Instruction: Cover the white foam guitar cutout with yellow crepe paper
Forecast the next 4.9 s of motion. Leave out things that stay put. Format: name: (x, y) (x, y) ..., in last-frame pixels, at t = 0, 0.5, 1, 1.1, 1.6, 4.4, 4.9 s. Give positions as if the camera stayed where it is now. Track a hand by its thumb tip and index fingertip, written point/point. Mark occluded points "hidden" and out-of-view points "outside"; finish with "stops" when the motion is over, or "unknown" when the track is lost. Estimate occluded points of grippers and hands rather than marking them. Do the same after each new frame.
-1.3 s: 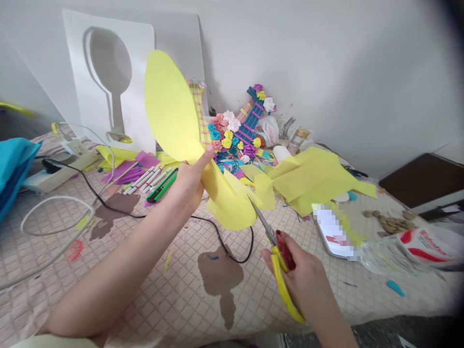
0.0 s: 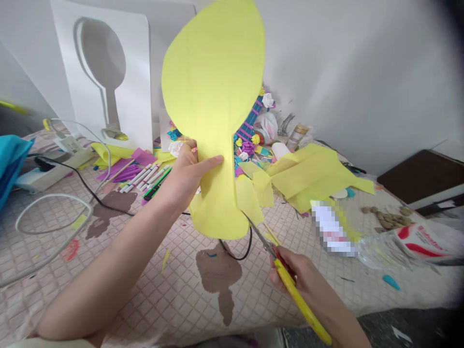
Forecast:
foam guitar cutout covered in yellow crepe paper: (214, 128) (218, 123) (226, 126) (225, 125) (224, 124) (236, 226) (276, 164)
scissors with red and yellow handles: (281, 266) (282, 271) (282, 277) (282, 277) (283, 276) (264, 212) hidden
left hand: (224, 158)/(210, 144) (227, 160)/(210, 137) (229, 164)/(216, 134) (229, 163)/(215, 133) (231, 162)/(216, 131) unknown
right hand: (267, 271)/(273, 274) (268, 277)/(277, 281) (272, 288)/(277, 290) (271, 289)/(279, 291) (272, 290)/(281, 289) (255, 224)/(260, 208) (324, 104)/(346, 126)

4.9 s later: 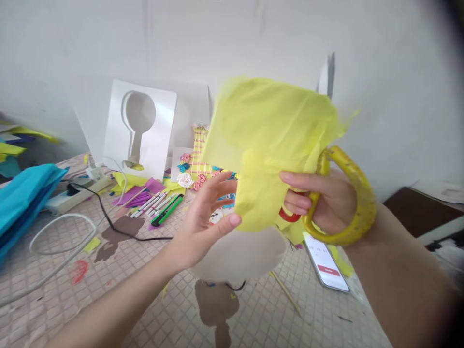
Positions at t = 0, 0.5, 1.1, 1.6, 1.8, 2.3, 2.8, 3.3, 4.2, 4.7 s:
foam guitar cutout covered in yellow crepe paper: (257, 203) (221, 257) (214, 269) (209, 276) (207, 276) (208, 278) (209, 280) (209, 280) (197, 287) (196, 292)
scissors with red and yellow handles: (324, 164) (286, 194) (264, 212) (252, 225) (256, 227) (251, 230) (253, 232) (256, 230) (268, 242) (269, 247)
left hand: (238, 217)/(235, 179) (223, 216)/(229, 217) (224, 225)/(219, 235) (219, 235)/(212, 245) (215, 234)/(210, 241) (217, 237)/(211, 243) (218, 240)/(212, 249) (219, 239)/(216, 245) (208, 227)/(206, 228) (207, 225)/(208, 230)

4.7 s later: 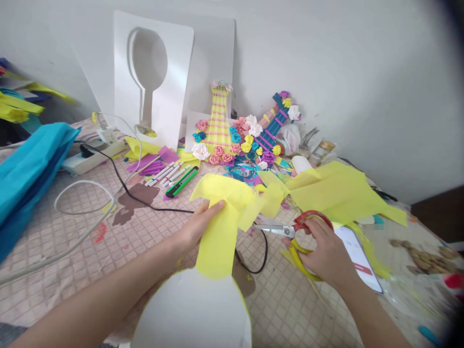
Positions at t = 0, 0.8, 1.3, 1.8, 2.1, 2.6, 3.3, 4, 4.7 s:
foam guitar cutout covered in yellow crepe paper: (212, 273) (213, 279) (212, 261) (175, 246) (170, 252) (168, 251) (169, 260) stops
scissors with red and yellow handles: (296, 235) (300, 235) (301, 260) (359, 330) outside outside outside outside outside
left hand: (227, 204)/(227, 208) (230, 222)/(231, 216) (225, 203)/(224, 201) (219, 250)/(232, 240) (214, 260)/(231, 220) (223, 262)/(226, 260) (217, 284)/(225, 286) (212, 288)/(223, 293) (211, 288)/(222, 293)
right hand: (290, 239)/(298, 225) (299, 239)/(304, 225) (297, 266)/(306, 251) (340, 324)/(321, 301) outside outside (245, 338)/outside (236, 336)/outside (227, 335)/outside

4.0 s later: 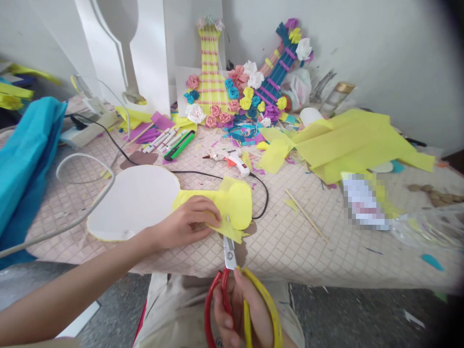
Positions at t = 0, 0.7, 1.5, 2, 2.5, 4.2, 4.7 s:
foam guitar cutout covered in yellow crepe paper: (169, 205) (169, 205) (170, 205) (169, 204) (169, 204) (169, 201) (183, 230)
scissors with red and yellow handles: (233, 276) (225, 275) (220, 270) (217, 266) (217, 262) (213, 255) (235, 265)
left hand: (213, 228)/(222, 231) (212, 229)/(221, 231) (213, 229)/(222, 231) (213, 230)/(222, 231) (213, 229)/(223, 231) (207, 193)/(213, 186) (221, 199)/(218, 203)
right hand: (238, 264)/(218, 304) (231, 265)/(210, 299) unknown

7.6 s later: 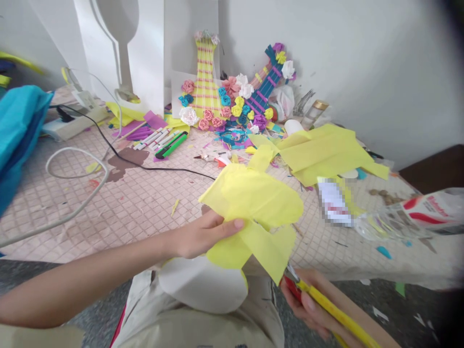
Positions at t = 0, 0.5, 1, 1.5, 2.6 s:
foam guitar cutout covered in yellow crepe paper: (227, 252) (229, 256) (230, 258) (231, 259) (233, 262)
scissors with red and yellow handles: hidden (297, 285) (295, 283) (297, 282) (309, 278)
left hand: (247, 222)/(257, 220) (248, 224)/(256, 235) (248, 226)/(258, 236) (249, 226)/(261, 237) (252, 232)/(267, 236)

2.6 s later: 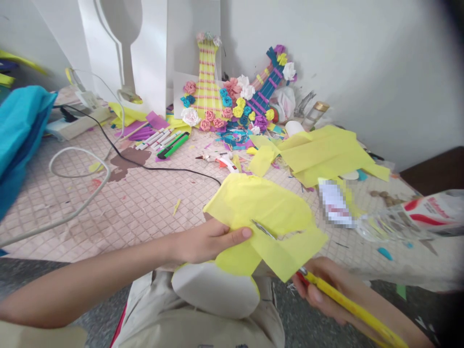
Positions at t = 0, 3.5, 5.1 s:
foam guitar cutout covered in yellow crepe paper: (235, 261) (238, 267) (242, 267)
scissors with red and yellow handles: (310, 277) hidden (347, 256)
left hand: (254, 231)/(268, 236) (264, 244)/(276, 258) (265, 241)/(272, 248)

